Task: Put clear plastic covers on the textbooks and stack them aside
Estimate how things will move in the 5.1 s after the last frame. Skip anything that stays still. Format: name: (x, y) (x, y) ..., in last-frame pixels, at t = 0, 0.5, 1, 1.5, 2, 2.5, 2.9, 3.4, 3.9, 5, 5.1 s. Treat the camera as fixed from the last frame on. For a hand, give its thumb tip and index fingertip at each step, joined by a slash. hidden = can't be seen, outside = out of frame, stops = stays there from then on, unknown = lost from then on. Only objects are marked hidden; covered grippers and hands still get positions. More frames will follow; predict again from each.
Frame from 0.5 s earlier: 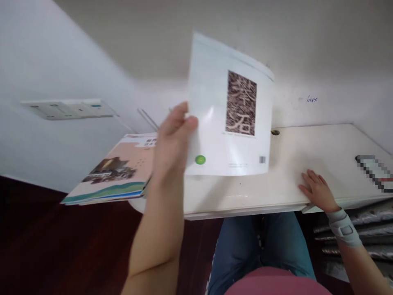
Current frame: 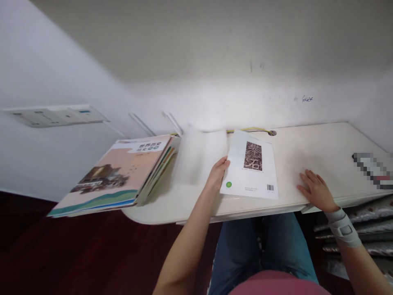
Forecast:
white and green calligraphy textbook: (251, 166) (240, 170) (237, 170) (238, 169) (240, 169) (247, 168) (249, 169) (249, 168) (253, 170) stops
left hand: (233, 162)/(234, 158) (218, 166)/(221, 163) (213, 168)/(215, 163) (220, 171)/(215, 166) (233, 164)/(228, 155) (289, 179)/(283, 166) (284, 176)/(281, 167) (290, 177)/(284, 166) (294, 177)/(287, 166) (291, 180)/(286, 169) (290, 186)/(285, 174)
right hand: (300, 186)/(301, 175) (300, 187)/(301, 176) (301, 188)/(301, 176) (301, 187)/(301, 176) (300, 187)/(300, 176) (298, 185)/(298, 175) (294, 194)/(294, 181) (293, 197)/(295, 181) (292, 197)/(296, 179) (293, 196)/(297, 178) (296, 196)/(299, 179)

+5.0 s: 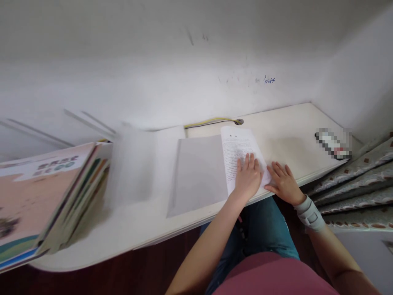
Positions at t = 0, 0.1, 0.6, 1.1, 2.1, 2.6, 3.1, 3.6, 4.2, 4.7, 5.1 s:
white and green calligraphy textbook: (223, 167) (223, 166) (224, 166) (225, 166) (226, 167) (224, 168) (226, 167) (228, 167) (229, 167) (230, 165) (233, 164)
left hand: (261, 171)/(256, 160) (261, 176)/(255, 165) (263, 175)/(258, 162) (267, 183)/(260, 165) (267, 184)/(264, 170) (260, 176)/(256, 160) (262, 173)/(256, 158) (265, 173)/(262, 158) (252, 163)/(241, 148) (256, 160)/(243, 149) (255, 158)/(243, 146)
right hand: (265, 185)/(267, 167) (267, 185)/(269, 167) (270, 187)/(270, 169) (272, 185)/(271, 170) (272, 186)/(271, 172) (279, 174)/(278, 162) (275, 173)/(278, 158) stops

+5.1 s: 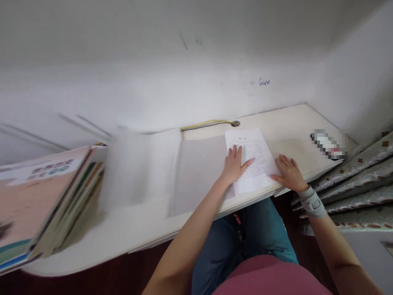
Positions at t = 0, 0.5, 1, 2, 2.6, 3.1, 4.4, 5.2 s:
left hand: (251, 161)/(240, 148) (185, 182)/(173, 174) (179, 183)/(171, 176) (182, 183)/(174, 175) (179, 183)/(175, 175) (179, 183)/(175, 175) (176, 183)/(174, 173) (219, 146)/(221, 146)
right hand: (271, 175)/(276, 160) (247, 181)/(249, 166) (242, 183)/(248, 166) (232, 181)/(239, 160) (233, 180)/(239, 161) (235, 177)/(241, 159) (240, 153)/(238, 143) (254, 161)/(246, 155)

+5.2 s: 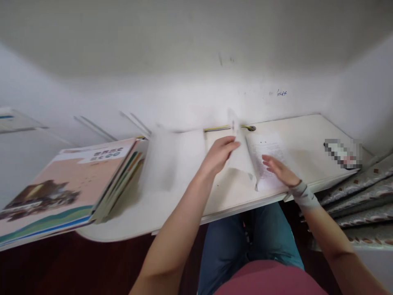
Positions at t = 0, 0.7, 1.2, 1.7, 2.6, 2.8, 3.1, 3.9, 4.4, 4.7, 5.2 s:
white and green calligraphy textbook: (253, 160) (270, 165) (269, 164) (269, 163) (268, 162) (266, 165) (264, 163) (260, 165) stops
left hand: (243, 143)/(242, 145) (252, 178)/(251, 172) (253, 179)/(252, 172) (255, 177)/(251, 169) (264, 164)/(263, 171) (251, 165)/(248, 157) (215, 178)/(210, 166) (210, 185)/(204, 175) (210, 185)/(204, 176) (208, 184)/(204, 177) (205, 184)/(202, 177)
right hand: (269, 161)/(261, 156) (291, 155)/(289, 147) (289, 156)/(286, 160) (291, 155)/(278, 152) (297, 158)/(293, 150) (263, 170)/(263, 154) (242, 185)/(240, 169) (227, 197)/(227, 180) (229, 196)/(233, 178) (227, 196)/(231, 178) (228, 195)/(227, 183)

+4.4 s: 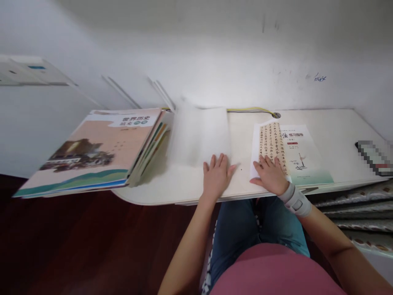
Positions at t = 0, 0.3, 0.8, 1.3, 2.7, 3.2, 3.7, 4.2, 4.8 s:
white and green calligraphy textbook: (287, 155) (287, 155) (286, 156) (285, 156) (280, 156) (280, 156) (282, 157) (280, 157) (277, 158)
left hand: (234, 166)/(226, 156) (232, 165)/(226, 157) (229, 165)/(224, 157) (232, 166)/(225, 156) (242, 177)/(245, 168) (244, 178)/(244, 164) stops
right hand: (251, 180)/(255, 163) (249, 180)/(253, 163) (251, 179)/(249, 167) (249, 188)/(250, 175) (249, 144)/(244, 137) (249, 147)/(246, 142) (250, 134)/(242, 128) (251, 141)/(248, 135) (246, 141)/(244, 134)

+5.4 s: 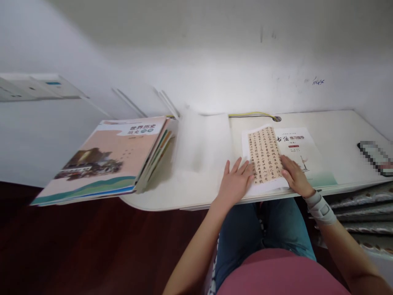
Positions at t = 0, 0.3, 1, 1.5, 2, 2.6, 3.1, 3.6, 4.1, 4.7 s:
white and green calligraphy textbook: (282, 158) (281, 158) (278, 159) (277, 160) (275, 160) (274, 160) (274, 161) (274, 160) (289, 158) (278, 169)
clear plastic book cover: (273, 161) (274, 161) (274, 161) (274, 161) (274, 161) (274, 161) (274, 161) (273, 161) (287, 160) (278, 169)
left hand: (251, 178)/(253, 168) (253, 175)/(254, 164) (255, 177)/(253, 169) (266, 174)/(265, 165) (259, 178)/(259, 168) (279, 177)/(266, 166) (275, 181)/(264, 170) (218, 168)/(217, 175) (295, 150)/(297, 143) (269, 153)/(261, 142)
right hand: (283, 173)/(280, 158) (277, 177)/(275, 160) (280, 170)/(279, 160) (279, 171)/(277, 162) (281, 169)/(278, 162) (281, 170)/(278, 162) (276, 174)/(277, 162) (273, 185)/(270, 171) (305, 178)/(301, 176) (305, 169)/(302, 156)

